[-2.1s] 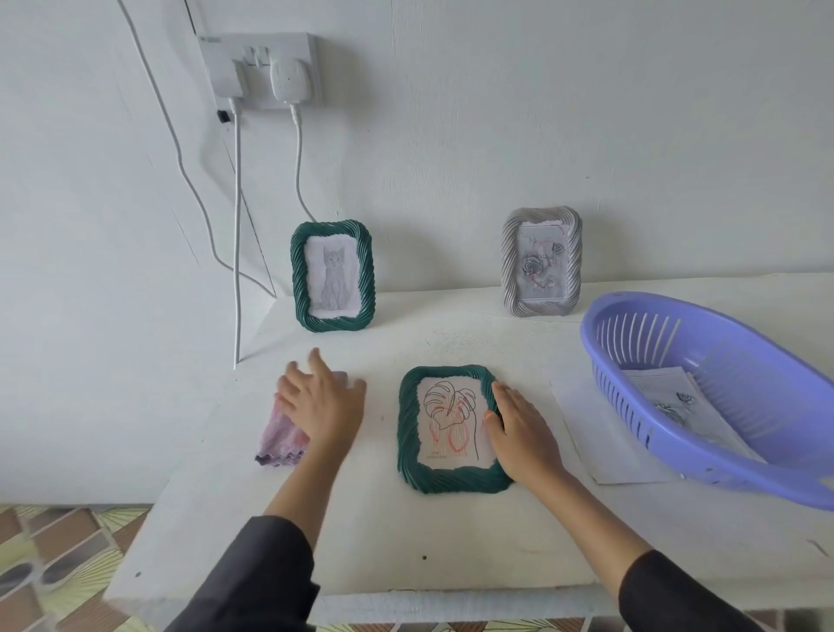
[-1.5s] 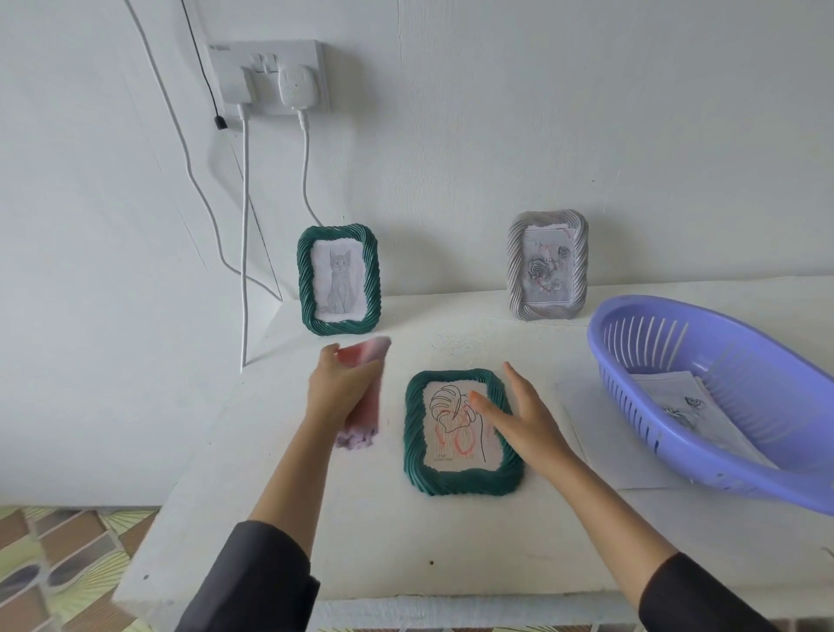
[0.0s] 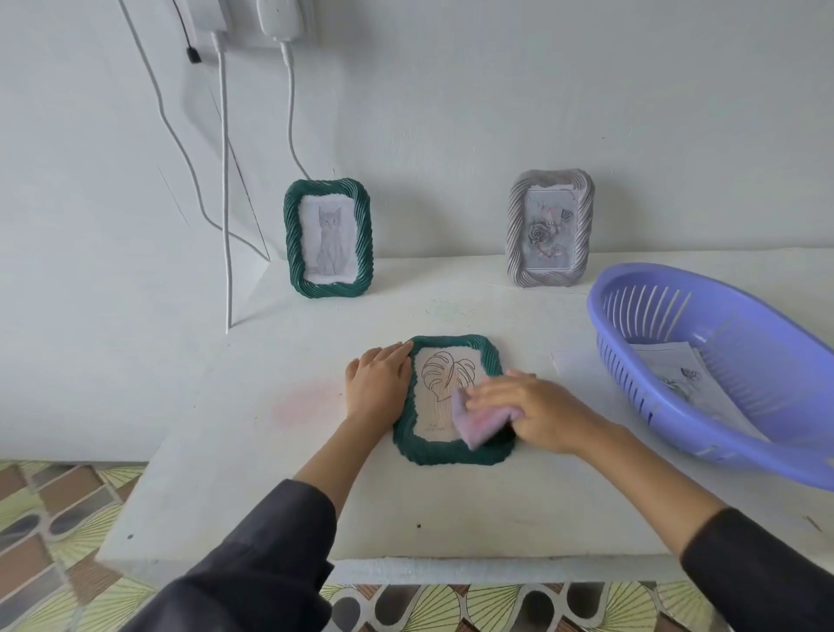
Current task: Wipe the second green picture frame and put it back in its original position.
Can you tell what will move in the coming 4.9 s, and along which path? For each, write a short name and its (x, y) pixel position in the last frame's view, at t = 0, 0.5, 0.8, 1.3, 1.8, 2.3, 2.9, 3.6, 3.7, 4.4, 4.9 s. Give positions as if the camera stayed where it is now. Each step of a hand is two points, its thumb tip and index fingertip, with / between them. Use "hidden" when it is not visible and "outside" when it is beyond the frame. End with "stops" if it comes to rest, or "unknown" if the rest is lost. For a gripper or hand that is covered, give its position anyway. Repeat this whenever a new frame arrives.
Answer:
pink and red cloth: (482, 416) (476, 391) (466, 424) (457, 404) (515, 349) (427, 375) (316, 372) (300, 372) stops
green frame with leaf drawing: (452, 399) (452, 399) (452, 399) (452, 399) (452, 399) (452, 399) (452, 399) (446, 392) (449, 371) (444, 237) (444, 236)
left hand: (404, 355)/(408, 338) (404, 356)/(408, 339) (405, 357)/(409, 338) (404, 356)/(409, 338) (429, 318)/(410, 306) (446, 347)/(422, 327) (356, 366)/(316, 344) (405, 380)/(393, 374) (409, 364)/(403, 349) (416, 253)/(403, 230) (415, 250)/(407, 229)
right hand: (519, 404)/(466, 392) (513, 380)/(462, 367) (501, 417)/(446, 411) (474, 400)/(426, 389) (509, 343)/(507, 323) (478, 328)/(435, 345) (498, 376)/(503, 351) (485, 383)/(494, 388) (482, 366)/(493, 355) (472, 242)/(477, 233) (469, 240)/(476, 235)

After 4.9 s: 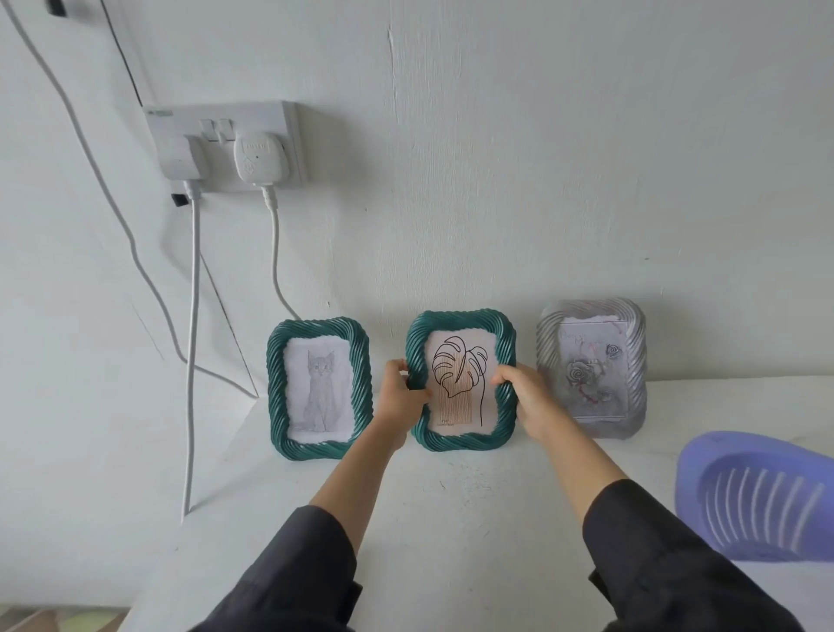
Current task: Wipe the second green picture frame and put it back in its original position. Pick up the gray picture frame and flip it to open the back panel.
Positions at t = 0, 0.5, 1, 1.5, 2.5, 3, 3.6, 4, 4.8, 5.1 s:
gray picture frame: (592, 369) (592, 369) (592, 369) (592, 369) (592, 369) (592, 369) (603, 368) (595, 372) (518, 598) outside
white paper with rose drawing: (592, 370) (592, 370) (592, 370) (592, 370) (592, 370) (592, 370) (600, 367) (591, 370) (508, 580) hidden
left hand: (425, 395)/(415, 369) (420, 395)/(413, 366) (423, 418)/(407, 387) (425, 420)/(407, 389) (519, 392)/(511, 349) (568, 383)/(569, 334) (552, 375)/(572, 341) (516, 382)/(546, 333) (445, 563)/(455, 531) (515, 508)/(507, 473)
right hand: (492, 383)/(501, 382) (490, 387)/(499, 384) (489, 417)/(497, 390) (493, 419)/(506, 387) (571, 404)/(564, 351) (660, 381)/(642, 338) (657, 372)/(661, 351) (670, 375)/(671, 344) (571, 581)/(574, 544) (545, 551)/(533, 533)

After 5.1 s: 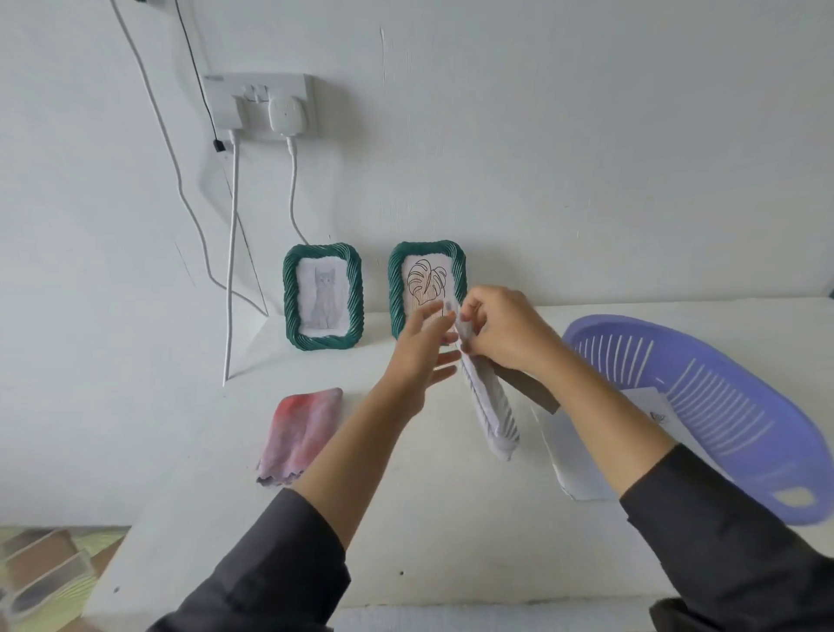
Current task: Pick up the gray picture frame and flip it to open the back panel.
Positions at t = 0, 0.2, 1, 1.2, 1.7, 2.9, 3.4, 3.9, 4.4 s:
gray picture frame: (483, 381) (473, 410) (447, 431) (458, 430) stops
brown cardboard back panel: (511, 382) (482, 415) (446, 432) (453, 430) stops
left hand: (452, 318)/(451, 309) (442, 340)/(451, 334) (398, 386)/(392, 373) (400, 379)/(403, 372) (410, 384)/(408, 384) (419, 452)/(411, 429) (436, 493)/(429, 473) (439, 488)/(436, 477) (423, 432)/(421, 424)
right hand: (467, 338)/(460, 324) (439, 361)/(437, 356) (458, 443)/(457, 432) (478, 379)/(469, 378) (468, 380)/(467, 385) (477, 470)/(478, 456) (489, 493)/(501, 473) (489, 491)/(503, 490) (500, 438)/(493, 420)

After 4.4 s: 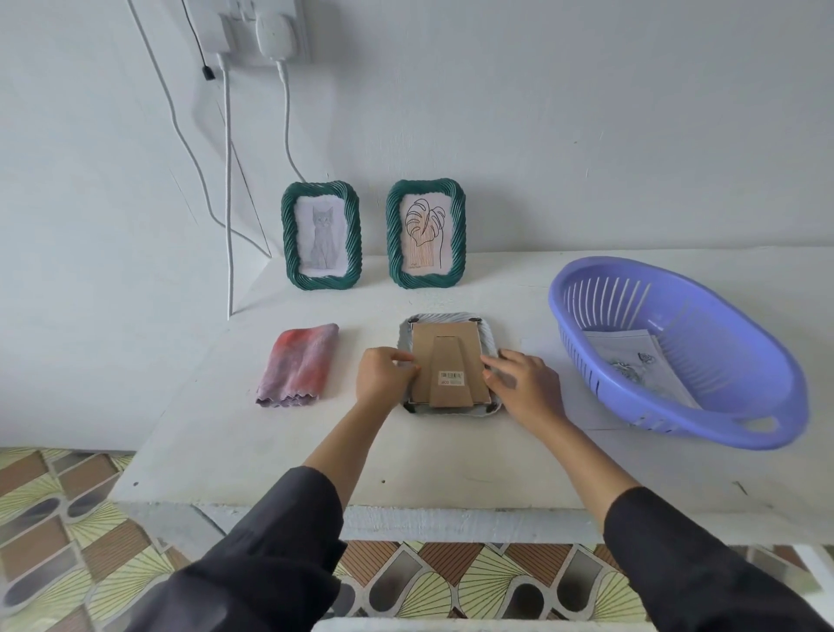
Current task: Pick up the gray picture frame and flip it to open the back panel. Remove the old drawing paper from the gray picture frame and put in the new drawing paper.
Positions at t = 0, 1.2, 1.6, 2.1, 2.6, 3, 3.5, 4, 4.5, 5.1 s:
brown cardboard back panel: (448, 365) (357, 336) (363, 353) (367, 361) stops
white paper with rose drawing: hidden (450, 363) (450, 363) (450, 363) (450, 363) (448, 363) (441, 335) (538, 354) (575, 370) (583, 390)
left hand: (413, 365)/(412, 358) (326, 338)/(332, 320) (327, 342)/(336, 328) (333, 358)/(336, 349) (419, 353)/(417, 364) (426, 367)/(410, 370) (408, 332)/(415, 340) (505, 357)/(500, 342) (537, 376)/(528, 362) (572, 297)/(559, 287)
right hand: (487, 372)/(481, 357) (483, 375)/(479, 358) (483, 374)/(479, 358) (483, 375)/(479, 359) (481, 374)/(478, 359) (483, 375)/(482, 361) (501, 345)/(498, 344) (592, 353)/(575, 309) (586, 349)/(569, 317) (640, 364)/(674, 364)

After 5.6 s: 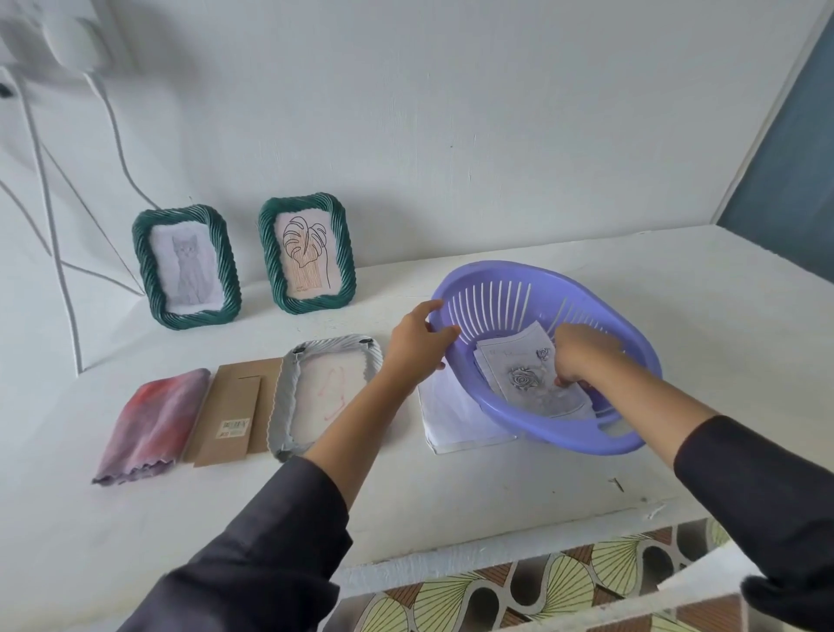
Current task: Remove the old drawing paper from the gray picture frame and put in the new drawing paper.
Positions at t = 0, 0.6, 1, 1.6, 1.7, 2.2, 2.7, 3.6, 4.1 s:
white paper with rose sketch: (532, 374) (503, 317) (332, 354) (217, 412) (210, 414) (203, 409) (170, 420) stops
left hand: (455, 322)/(442, 297) (468, 280)/(473, 299) (380, 330)/(387, 338) (286, 381)/(286, 367) (282, 387)/(285, 368) (303, 395)/(297, 374) (262, 384)/(273, 377) (248, 390)/(222, 374) (258, 387)/(220, 373)
right hand: (565, 376)/(566, 357) (526, 309)/(542, 326) (412, 314)/(418, 337) (369, 382)/(372, 365) (366, 385)/(369, 370) (362, 391)/(366, 376) stops

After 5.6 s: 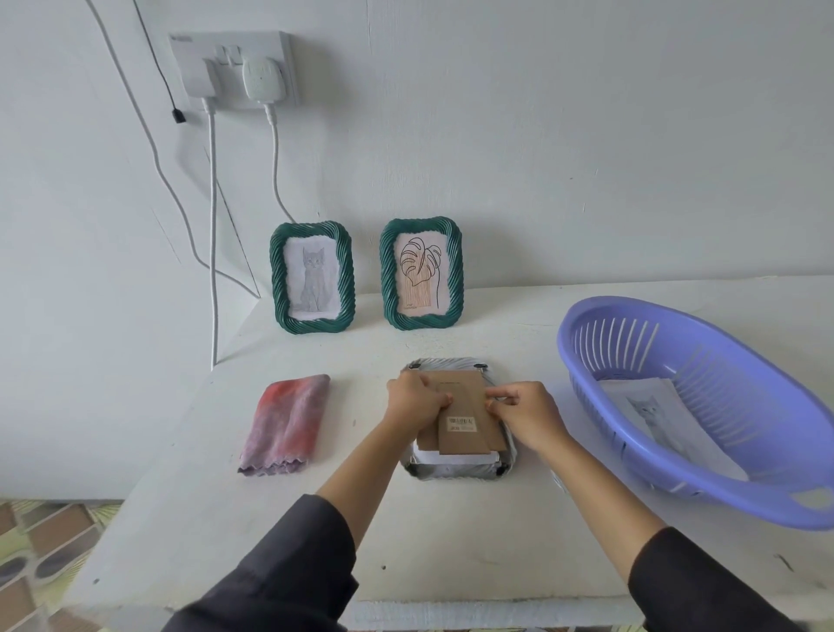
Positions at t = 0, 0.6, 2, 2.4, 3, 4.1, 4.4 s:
left hand: (448, 392)/(431, 383) (446, 391)/(415, 392) (405, 416)/(395, 416) (411, 443)/(401, 442) (422, 445)/(413, 433) (427, 471)/(427, 447) (427, 467)/(428, 449)
right hand: (489, 403)/(479, 393) (487, 403)/(483, 390) (498, 425)/(516, 439) (495, 447)/(523, 455) (482, 447)/(493, 440) (484, 454)/(500, 458) (481, 445)/(491, 448)

